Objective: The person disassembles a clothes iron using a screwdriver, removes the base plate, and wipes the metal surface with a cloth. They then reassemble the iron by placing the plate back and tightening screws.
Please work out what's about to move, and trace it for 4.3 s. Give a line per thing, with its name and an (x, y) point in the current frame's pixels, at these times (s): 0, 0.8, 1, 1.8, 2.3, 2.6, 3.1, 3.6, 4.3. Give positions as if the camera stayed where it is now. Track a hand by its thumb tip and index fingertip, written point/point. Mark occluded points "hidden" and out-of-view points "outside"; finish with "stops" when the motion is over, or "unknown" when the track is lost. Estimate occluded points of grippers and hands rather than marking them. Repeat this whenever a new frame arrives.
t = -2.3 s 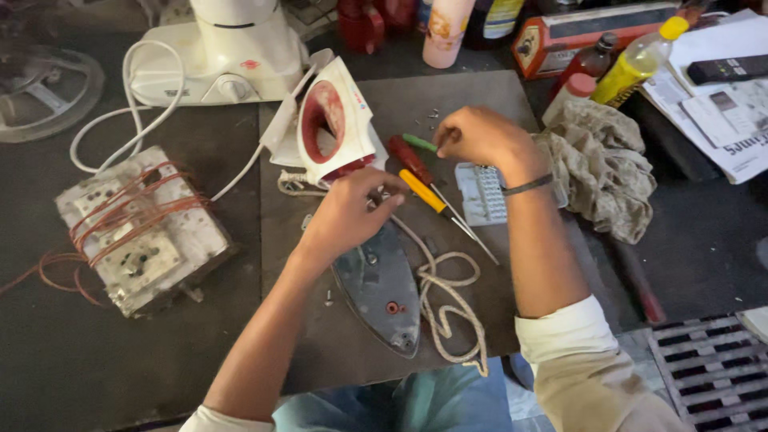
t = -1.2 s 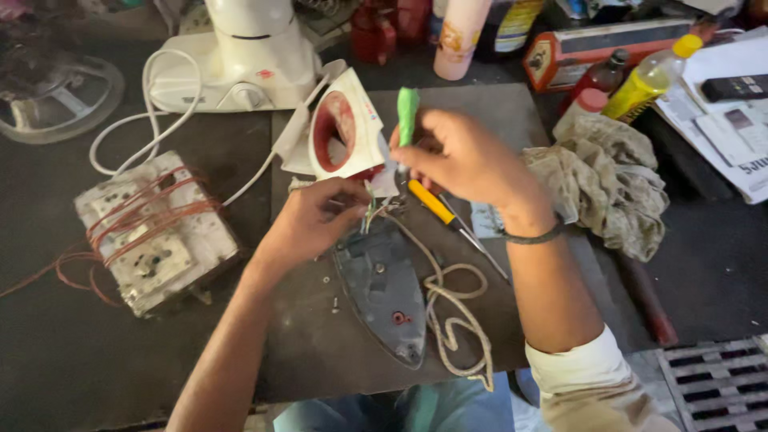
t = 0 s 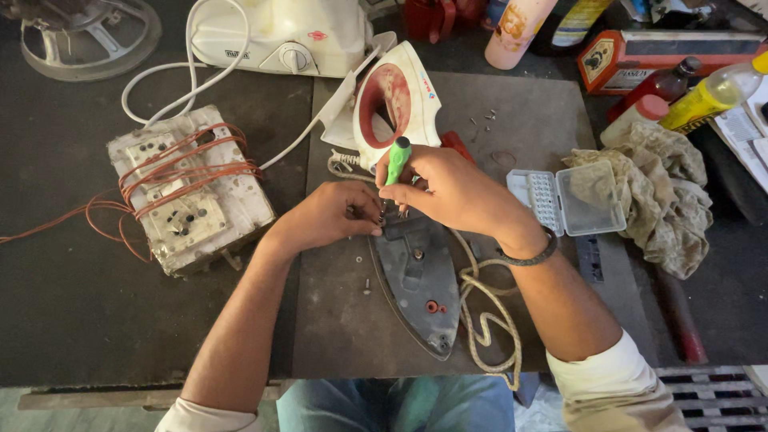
green-handled screwdriver: (395, 169) (390, 187) (387, 192) (390, 183) (392, 186) (384, 184) (382, 184) (388, 183) (388, 175)
left hand: (377, 235)/(375, 221) (377, 233)/(377, 217) (374, 233)/(378, 219) (376, 226)/(382, 219) (376, 227)/(384, 221) (375, 226)/(382, 216) (374, 226)/(382, 219) (377, 233)/(380, 221) (381, 223)/(382, 207)
right hand: (384, 194)/(381, 182) (374, 214)/(392, 194) (370, 216)/(398, 193) (384, 208)/(369, 183) (372, 208)/(403, 186) (362, 209)/(377, 177) (373, 209)/(384, 191) (368, 209)/(404, 182) (374, 192)/(360, 164)

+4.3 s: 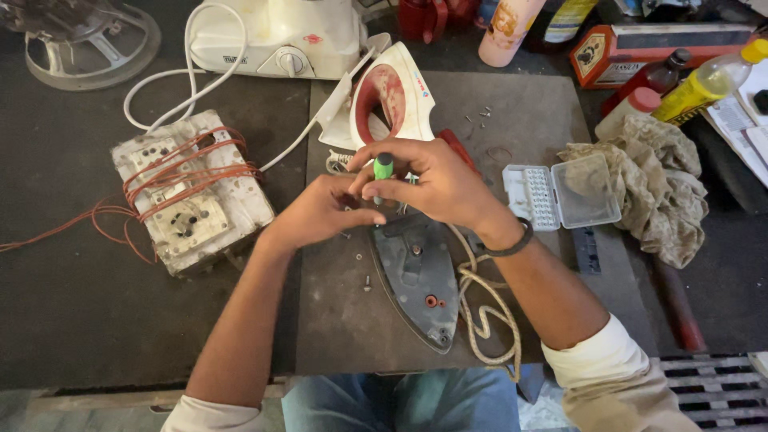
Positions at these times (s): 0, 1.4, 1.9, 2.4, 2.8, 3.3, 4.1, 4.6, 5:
left hand: (379, 222)/(379, 206) (382, 204)/(370, 186) (380, 204)/(391, 195) (377, 210)/(383, 191) (376, 203)/(384, 196) (377, 207)/(381, 201) (377, 211)/(372, 204) (382, 214)/(371, 204) (377, 212)/(373, 197)
right hand: (368, 191)/(354, 164) (362, 205)/(363, 167) (377, 192)/(381, 157) (372, 194)/(374, 159) (371, 194)/(367, 170) (373, 198)/(358, 168) (373, 211)/(374, 180) (370, 214)/(373, 186) (376, 207)/(374, 181)

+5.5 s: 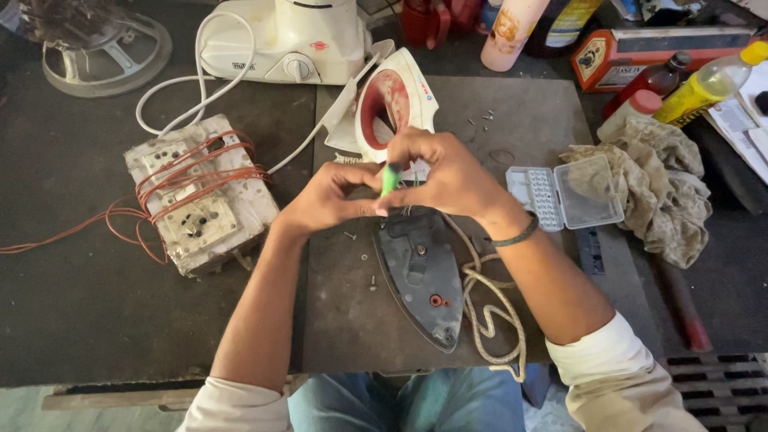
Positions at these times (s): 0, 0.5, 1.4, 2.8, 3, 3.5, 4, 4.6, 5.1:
right hand: (382, 206)/(388, 179) (383, 213)/(383, 186) (388, 204)/(369, 176) (386, 206)/(393, 183) (378, 212)/(385, 179) (375, 212)/(387, 182) (381, 210)/(399, 182) (379, 214)/(392, 185) (378, 207)/(394, 178)

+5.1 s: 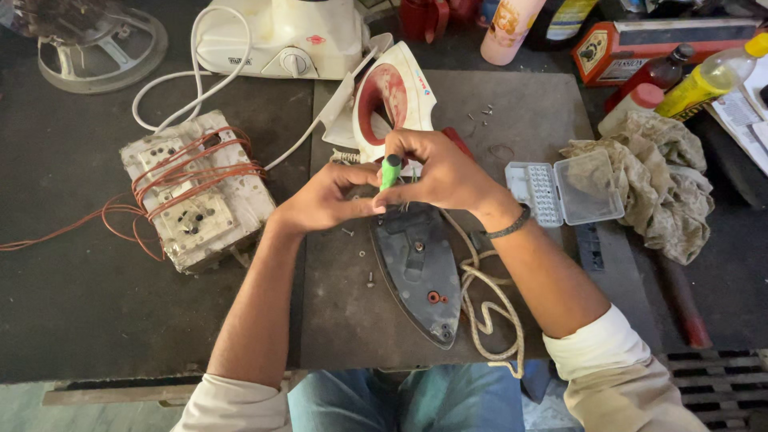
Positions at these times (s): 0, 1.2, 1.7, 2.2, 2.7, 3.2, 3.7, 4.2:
right hand: (377, 206)/(393, 177) (388, 210)/(380, 178) (391, 200)/(381, 174) (394, 196)/(379, 174) (388, 195)/(381, 180) (391, 190)/(383, 174) (388, 197)/(381, 178) (385, 206)/(390, 181)

